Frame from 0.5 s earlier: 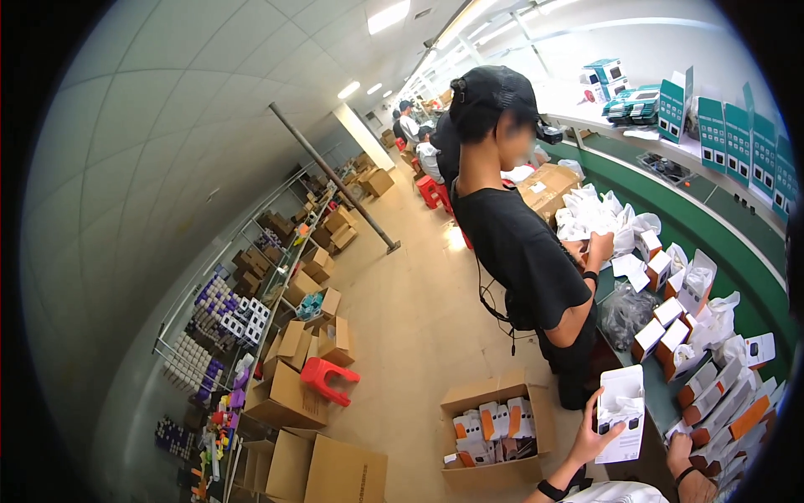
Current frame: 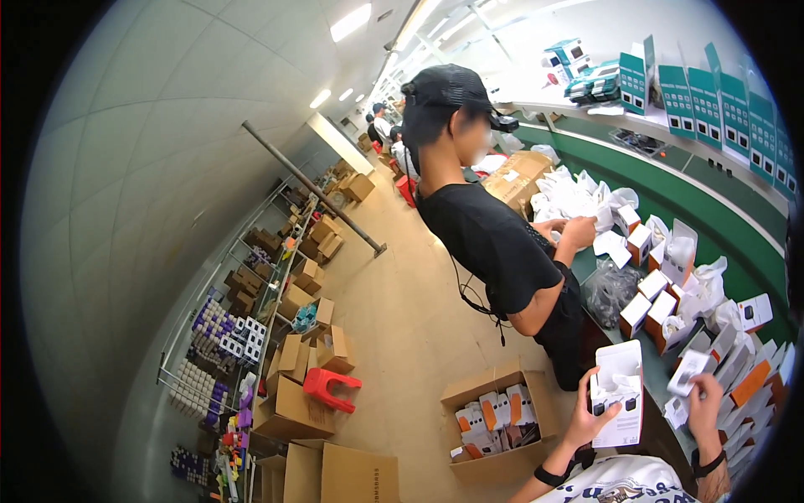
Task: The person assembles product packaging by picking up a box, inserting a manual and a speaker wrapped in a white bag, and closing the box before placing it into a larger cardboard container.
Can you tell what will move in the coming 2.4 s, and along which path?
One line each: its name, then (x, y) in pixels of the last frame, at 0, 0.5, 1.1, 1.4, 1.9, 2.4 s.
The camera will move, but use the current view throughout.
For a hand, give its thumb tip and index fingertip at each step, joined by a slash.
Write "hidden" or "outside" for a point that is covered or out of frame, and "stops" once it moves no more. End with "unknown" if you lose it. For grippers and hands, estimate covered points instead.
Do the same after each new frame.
open white product box: (616, 396) (647, 418) (645, 418) (648, 406) (633, 402) (627, 403)
small white manual: (688, 373) (692, 353) (654, 397) (667, 386) (652, 401) (644, 413)
left hand: (618, 404)/(599, 366) (651, 429)/(650, 377) (648, 431)/(640, 379) (650, 429)/(635, 382) (638, 437)/(616, 382) (632, 440)/(610, 386)
right hand: (695, 388)/(692, 386) (688, 382)/(688, 371) (661, 415)/(660, 408) (672, 394)/(674, 387) (664, 414)/(660, 374) (654, 421)/(642, 391)

